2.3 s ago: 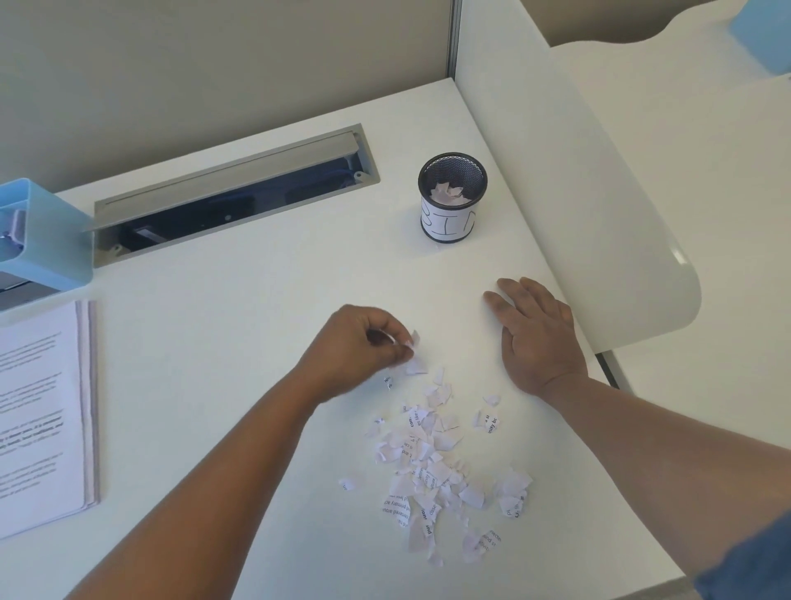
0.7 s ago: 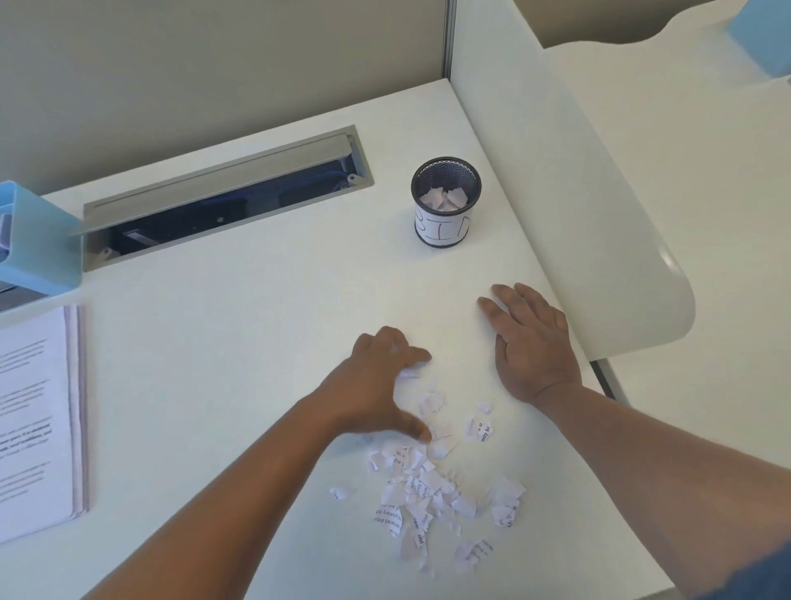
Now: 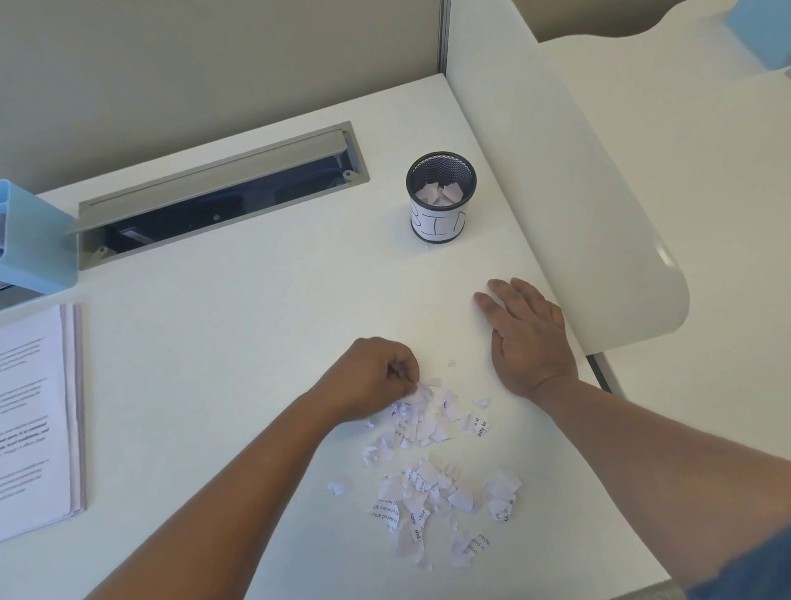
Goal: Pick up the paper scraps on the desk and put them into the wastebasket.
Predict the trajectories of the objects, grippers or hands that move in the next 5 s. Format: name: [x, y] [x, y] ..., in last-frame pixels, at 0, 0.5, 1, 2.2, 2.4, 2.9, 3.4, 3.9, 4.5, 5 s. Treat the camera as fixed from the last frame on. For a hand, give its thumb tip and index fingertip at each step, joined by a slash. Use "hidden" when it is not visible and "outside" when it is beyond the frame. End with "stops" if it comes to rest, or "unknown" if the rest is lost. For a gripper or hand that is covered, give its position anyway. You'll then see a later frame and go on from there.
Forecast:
pinch of white paper scraps: [408, 380] [420, 236] [435, 193] hidden hidden hidden hidden hidden hidden hidden
pinch of white paper scraps: hidden [417, 382] [417, 382] [416, 376] [409, 320] [439, 164] [445, 189] hidden hidden hidden
pinch of white paper scraps: hidden hidden hidden [435, 415] [435, 415] [435, 415] [435, 415] [435, 415] [441, 399] [431, 311]
left hand: [407, 384]/[412, 385] [415, 230]/[411, 225] [409, 166]/[423, 162] [419, 376]/[419, 377] [418, 318]/[411, 317] [437, 165]/[431, 167] [419, 173]/[435, 168] [451, 403]/[437, 350] [440, 396]/[442, 399] [431, 305]/[421, 305]

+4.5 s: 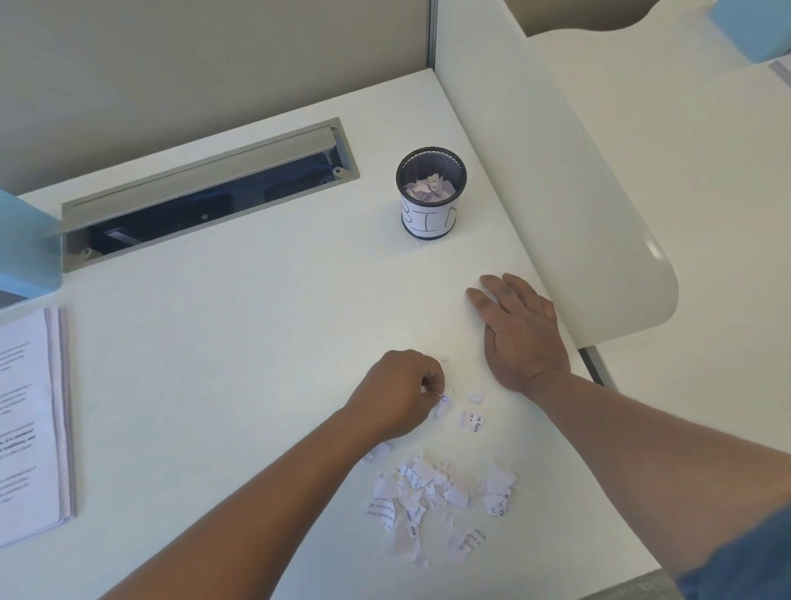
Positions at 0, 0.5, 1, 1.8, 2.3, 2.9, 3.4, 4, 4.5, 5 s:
pinch of white paper scraps: [435, 396] [423, 307] [437, 178] hidden hidden hidden hidden hidden hidden hidden
pinch of printed paper scraps: [472, 421] [472, 421] [472, 421] [472, 421] [447, 381] [446, 395] [425, 316] [438, 188] hidden hidden
left hand: [434, 393]/[436, 396] [423, 302]/[413, 302] [438, 169]/[435, 161] [479, 407]/[463, 349] [448, 380]/[458, 362] [443, 400]/[458, 390] [439, 317]/[438, 314] [438, 171]/[436, 152] [367, 335]/[366, 316] [359, 368]/[335, 327]

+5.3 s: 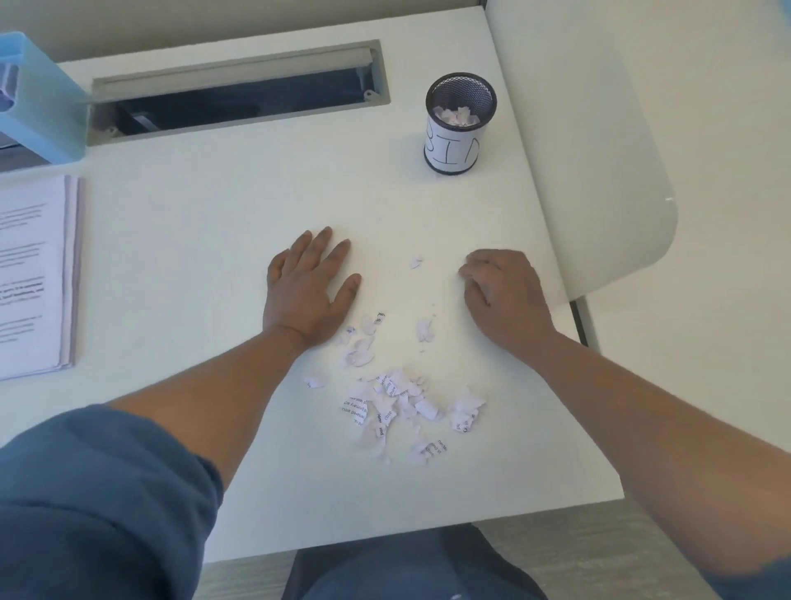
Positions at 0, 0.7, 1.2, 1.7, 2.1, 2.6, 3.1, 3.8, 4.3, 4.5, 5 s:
clump of printed paper scraps: [465, 412] [437, 371] [424, 371] [448, 217] [461, 98] [457, 111] hidden hidden hidden hidden hidden
pinch of white paper scraps: [360, 353] [360, 353] [360, 353] [360, 353] [360, 353] [360, 353] [360, 353] [376, 347] [429, 239] [444, 122] [454, 113]
left hand: [349, 276]/[340, 244] [351, 275]/[339, 240] [350, 276]/[339, 240] [351, 275]/[339, 240] [351, 276]/[340, 240] [351, 276]/[340, 241] [335, 270]/[340, 239] stops
right hand: [474, 290]/[462, 281] [443, 375]/[436, 364] [429, 369]/[421, 373] [441, 217]/[446, 215] [465, 103]/[457, 98] [450, 175]/[430, 167] [349, 365]/[362, 324] [389, 337]/[386, 347] [425, 236]/[424, 231] [451, 125]/[446, 115] [486, 89]/[462, 77]

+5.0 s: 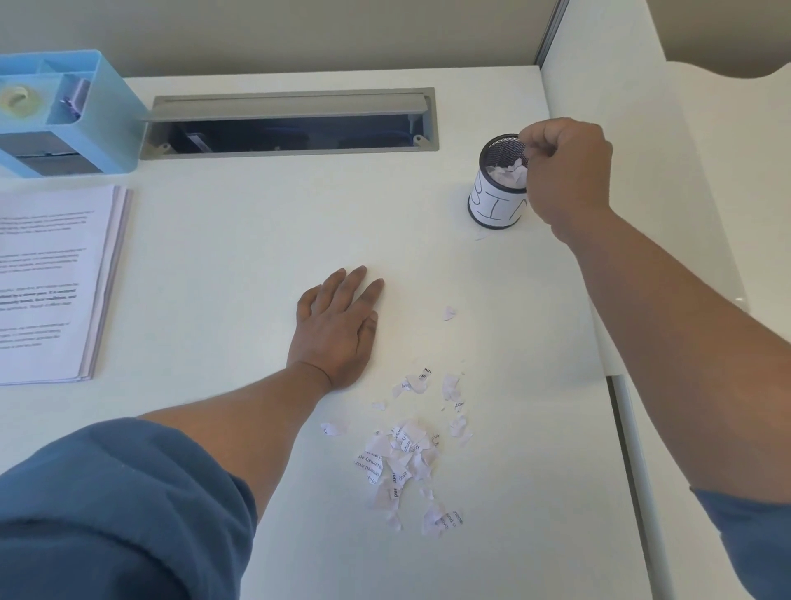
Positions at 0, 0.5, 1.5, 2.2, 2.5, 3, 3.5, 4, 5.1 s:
small white paper scrap: [450, 313] [450, 313] [450, 313] [450, 313] [450, 313] [448, 304] [473, 287] [512, 162] hidden
tiny paper fleck: [480, 238] [488, 250] [482, 270] [477, 289] hidden hidden hidden hidden [466, 293]
right hand: [544, 156]/[520, 141] [491, 257]/[484, 237] [480, 283]/[469, 281] [474, 296]/[478, 282] [458, 316]/[467, 285] [472, 314]/[458, 317] [474, 276]/[477, 267] [539, 160]/[518, 146] [473, 297]/[477, 303]

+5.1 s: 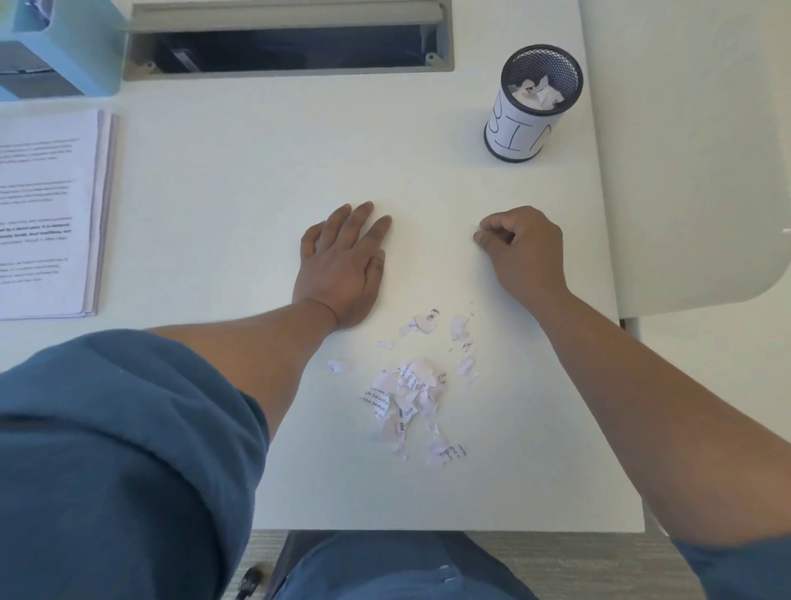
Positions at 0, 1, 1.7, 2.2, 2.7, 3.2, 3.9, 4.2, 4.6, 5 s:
tiny paper fleck: [478, 230] [538, 75] hidden hidden hidden hidden hidden hidden hidden hidden
bunch of printed paper scraps: [418, 382] [418, 382] [418, 382] [417, 367] [462, 253] [537, 65] [536, 90] hidden hidden hidden
right hand: [486, 235]/[489, 242] [560, 72]/[544, 78] [413, 382]/[405, 332] [430, 356]/[416, 358] [476, 252]/[467, 239] [571, 60]/[547, 57] [480, 227]/[470, 221] [435, 363]/[435, 293] [431, 346]/[420, 337] [447, 336]/[438, 345]

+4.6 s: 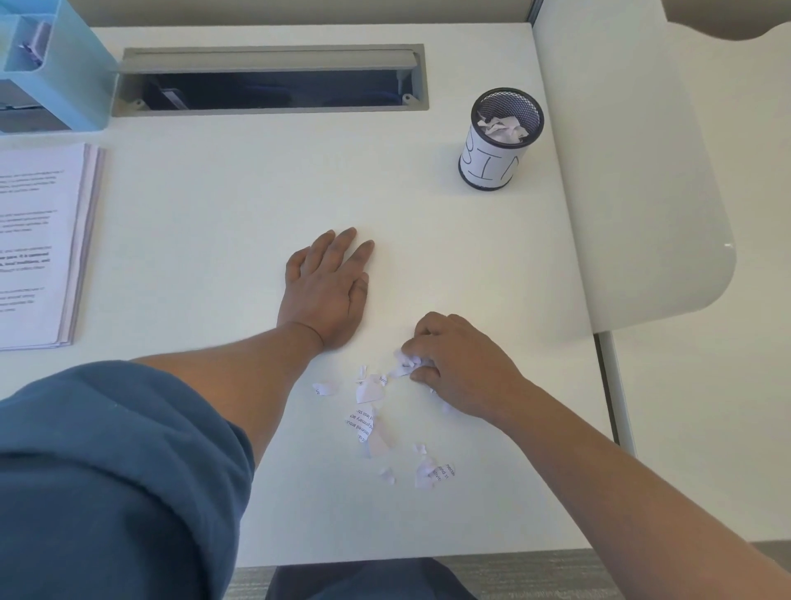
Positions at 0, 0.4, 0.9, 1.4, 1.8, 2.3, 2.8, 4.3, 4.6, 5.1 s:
pinch of white paper scraps: [412, 364] [411, 358] [458, 229] [506, 121] [504, 125] hidden hidden hidden hidden hidden
pinch of white paper scraps: hidden hidden [429, 341] [429, 341] [429, 341] [436, 361] [440, 382] [514, 114] [518, 119] [507, 124]
right hand: [416, 366]/[405, 357] [431, 355]/[422, 364] [461, 220]/[470, 222] [523, 110]/[515, 103] [462, 233]/[441, 226] [451, 376]/[417, 354] [445, 389]/[431, 368] [528, 117]/[529, 99] [545, 111]/[521, 93] [481, 230]/[475, 221]

